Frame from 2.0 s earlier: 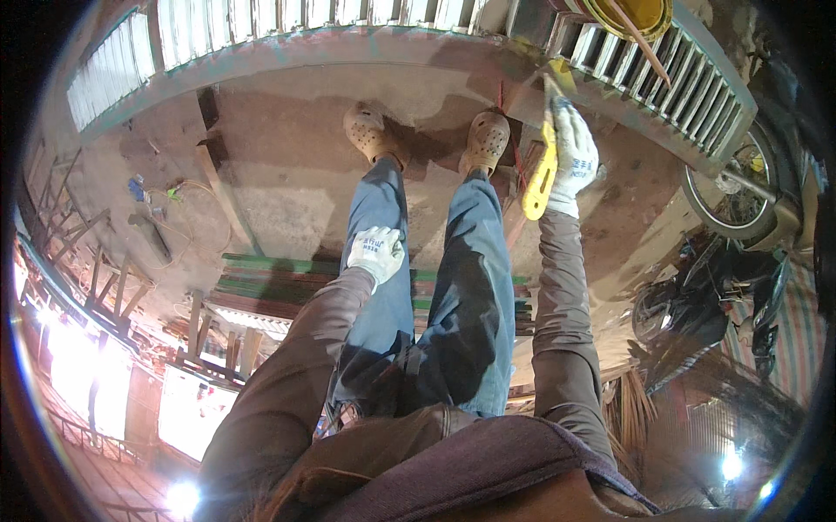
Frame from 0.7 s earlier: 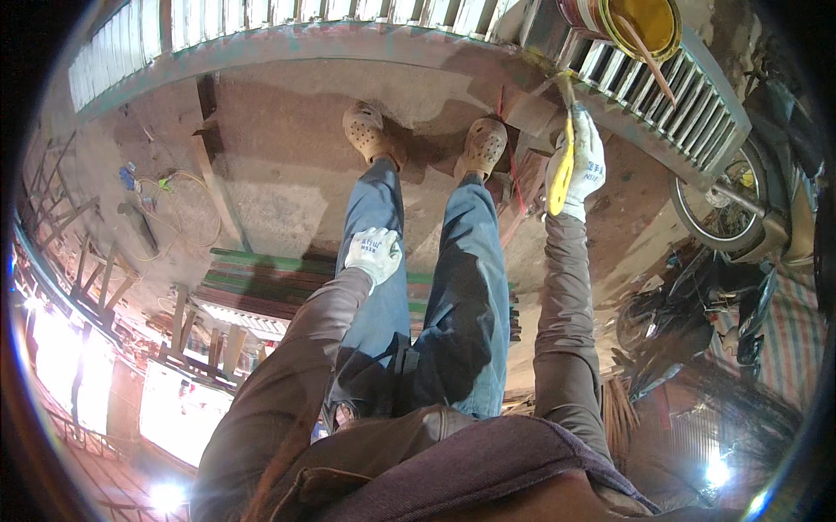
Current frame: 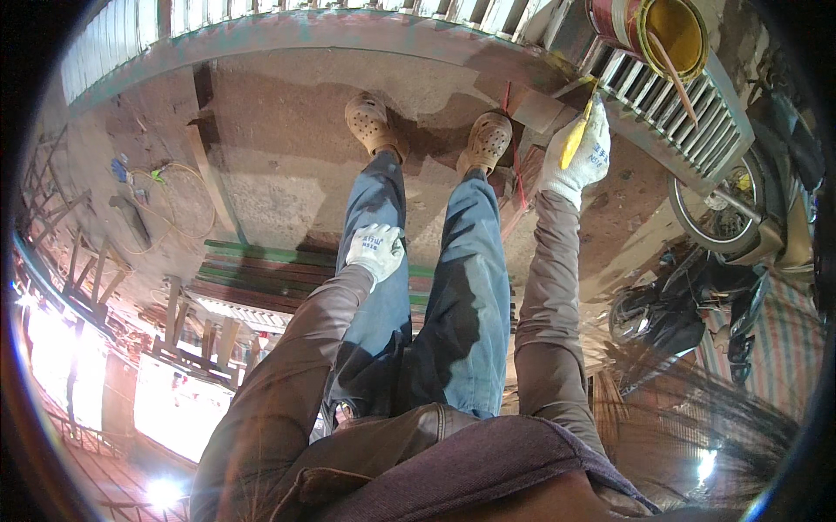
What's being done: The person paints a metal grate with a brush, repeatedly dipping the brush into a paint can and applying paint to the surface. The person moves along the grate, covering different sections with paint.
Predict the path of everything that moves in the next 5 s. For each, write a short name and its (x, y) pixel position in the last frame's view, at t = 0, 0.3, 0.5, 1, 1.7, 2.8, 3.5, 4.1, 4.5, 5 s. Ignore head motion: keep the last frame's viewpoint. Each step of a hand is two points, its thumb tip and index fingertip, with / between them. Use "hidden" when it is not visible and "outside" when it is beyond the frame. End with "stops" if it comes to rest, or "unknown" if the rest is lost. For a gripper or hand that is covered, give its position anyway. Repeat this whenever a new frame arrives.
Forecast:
yellow-handled putty knife: (583, 120) (594, 129) (597, 140) (507, 141) (491, 109) (501, 111) (508, 109) (450, 139) (478, 93) (459, 103)
left hand: (395, 244)/(395, 237) (393, 241)/(392, 236) (391, 239)/(389, 233) (378, 232)/(376, 221) (390, 218)/(387, 212) (396, 238)/(397, 230) (401, 236)/(399, 230) (405, 241)/(402, 232) (405, 244)/(404, 233) (369, 186)/(366, 175)
right hand: (584, 119)/(596, 96) (586, 121)/(592, 105) (594, 136)/(597, 118) (518, 122)/(517, 95) (500, 104)/(516, 83) (512, 95)/(502, 65) (518, 92)/(508, 64) (466, 122)/(448, 95) (488, 76)/(475, 44) (473, 90)/(460, 59)

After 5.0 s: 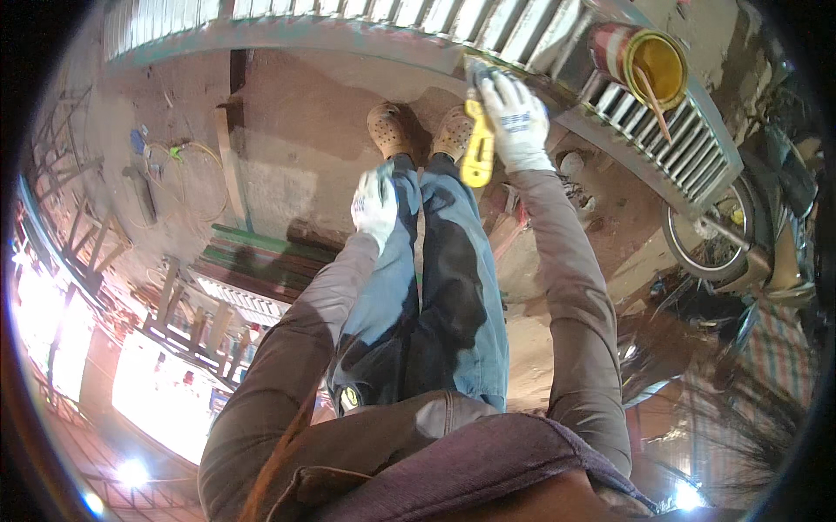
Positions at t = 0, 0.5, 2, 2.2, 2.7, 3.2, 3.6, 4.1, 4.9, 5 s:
yellow-handled putty knife: (478, 119) (480, 121) (494, 122) (522, 86) (480, 86) (528, 100) (517, 93) (529, 78) (534, 98) (526, 81)
red can of yellow paste: (639, 63) (649, 69) outside stops
left hand: (389, 183)/(387, 174) (648, 47)/(614, 17) outside outside outside outside outside outside stops
right hand: (490, 109)/(483, 81) (492, 113)/(497, 84) (499, 123)/(525, 111) (536, 91)/(553, 80) (492, 91)/(514, 76) (540, 100)/(562, 95) (530, 93)/(551, 83) (542, 81)/(567, 72) (544, 93)/(568, 91) (536, 85)/(557, 79)

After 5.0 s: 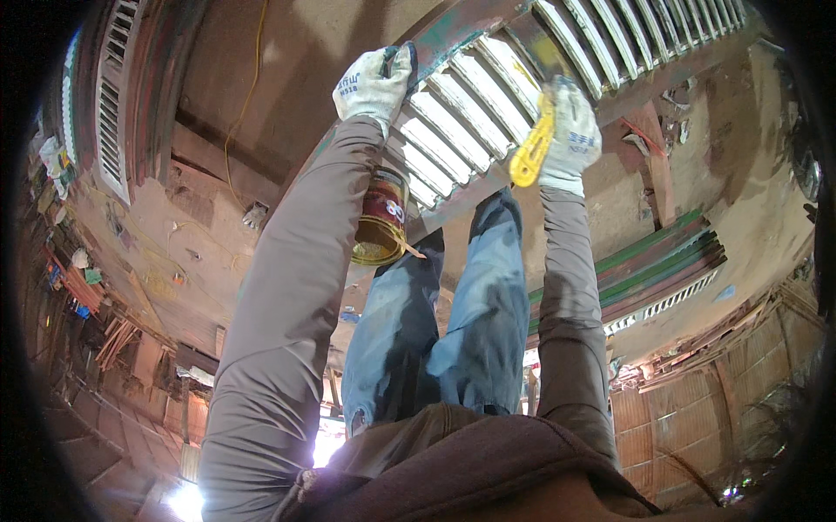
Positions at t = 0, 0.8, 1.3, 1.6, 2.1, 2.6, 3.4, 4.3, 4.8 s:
yellow-handled putty knife: (545, 116) (501, 83) (514, 108) (499, 90) (507, 96) (516, 92) (530, 83) (547, 85) (569, 94)
right hand: (553, 107)/(557, 85) (518, 72)/(517, 51) (526, 90)/(523, 64) (514, 80)/(511, 58) (520, 86)/(516, 61) (523, 77)/(519, 50) (544, 82)/(547, 53) (541, 99)/(540, 77) (550, 103)/(557, 84)

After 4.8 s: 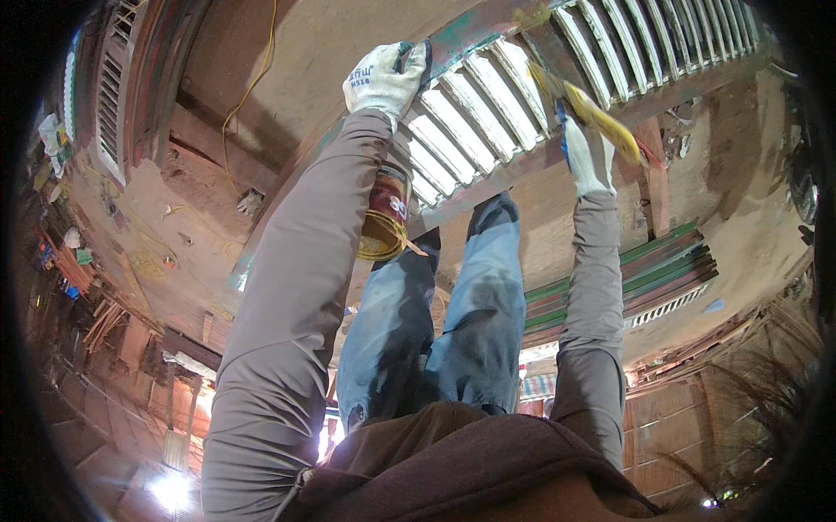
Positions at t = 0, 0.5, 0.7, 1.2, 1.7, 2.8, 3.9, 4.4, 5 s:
yellow-handled putty knife: (581, 104) (605, 219) (572, 239) (513, 270) (531, 206) (471, 211) (500, 243) (452, 231) (459, 224)
wooden stir stick: (411, 245) (411, 245) (411, 245) (411, 245) (411, 245) (411, 245) (337, 215) (351, 278) (399, 258)
left hand: (422, 50)/(408, 49) (418, 47)/(394, 41) (421, 37)/(407, 40) (291, 115)/(287, 96) (446, 312)/(441, 305) (418, 234)/(391, 222) (307, 228)/(306, 218) (336, 311)/(321, 305) (417, 313)/(412, 321)
right hand: (562, 111)/(570, 93) (581, 223)/(581, 207) (560, 235)/(551, 223) (510, 250)/(502, 248) (526, 187)/(512, 184) (479, 205)/(468, 189) (484, 249)/(478, 230) (420, 245)/(423, 221) (425, 240)/(423, 217)

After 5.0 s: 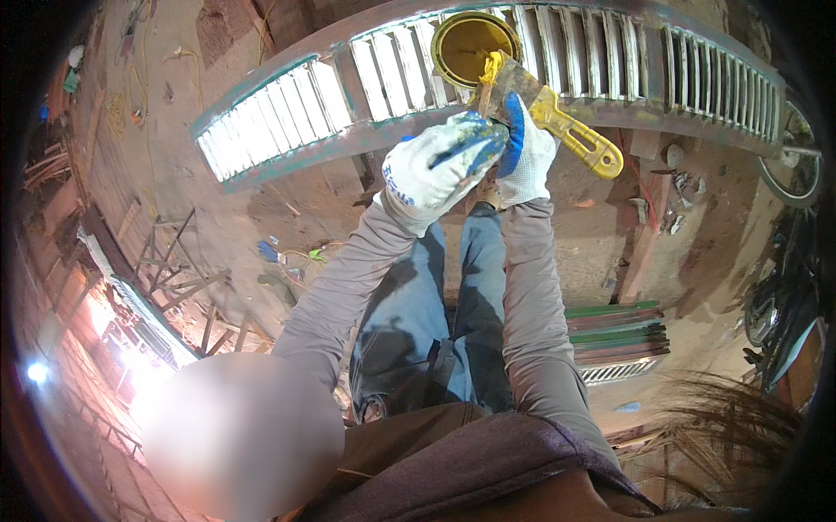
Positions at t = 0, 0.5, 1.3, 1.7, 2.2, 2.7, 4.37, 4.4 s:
yellow-handled putty knife: (545, 112) (573, 152) (618, 161) (615, 141) (495, 144) (562, 152) (547, 168) (565, 171)
wooden stir stick: (487, 94) (436, 56) (432, 77) stops
left hand: (476, 162)/(492, 143) (449, 71)/(411, 37) (442, 248)/(434, 226) (415, 282)/(409, 271) (416, 274)/(412, 262) (408, 276)/(404, 266) (402, 283)/(399, 278) (402, 284)/(399, 278)
right hand: (504, 109)/(506, 95) (550, 146)/(543, 132) (617, 144)/(620, 129) (619, 140)/(622, 119) (506, 143)/(505, 121) (570, 138)/(562, 116) (539, 157)/(542, 140) (561, 155)/(566, 140)

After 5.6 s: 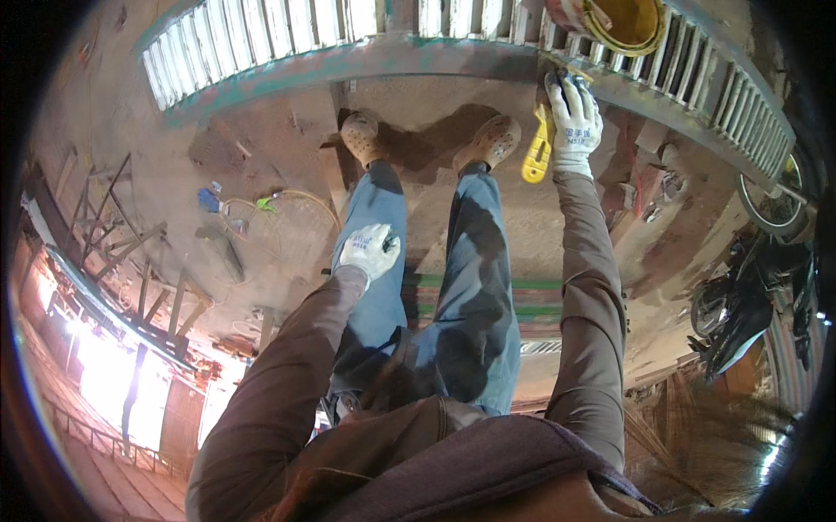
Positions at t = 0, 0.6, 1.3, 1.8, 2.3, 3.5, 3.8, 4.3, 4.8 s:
yellow-handled putty knife: (542, 119) (543, 108) (555, 113) (589, 111) (489, 127) (486, 133) (482, 136) (416, 103) (408, 124)
left hand: (394, 240)/(388, 230) (390, 243)/(384, 231) (390, 248)/(386, 237) (396, 248)/(389, 238) (394, 245)/(387, 238) (389, 244)/(383, 239) (396, 245)/(390, 242) (395, 252)/(390, 241) (384, 255)/(382, 242)
right hand: (554, 101)/(550, 82) (555, 100)/(563, 78) (573, 103)/(573, 88) (582, 99)/(588, 90) (501, 105)/(489, 84) (497, 111)/(481, 87) (497, 115)/(483, 95) (426, 87)/(425, 58) (416, 108)/(408, 83)

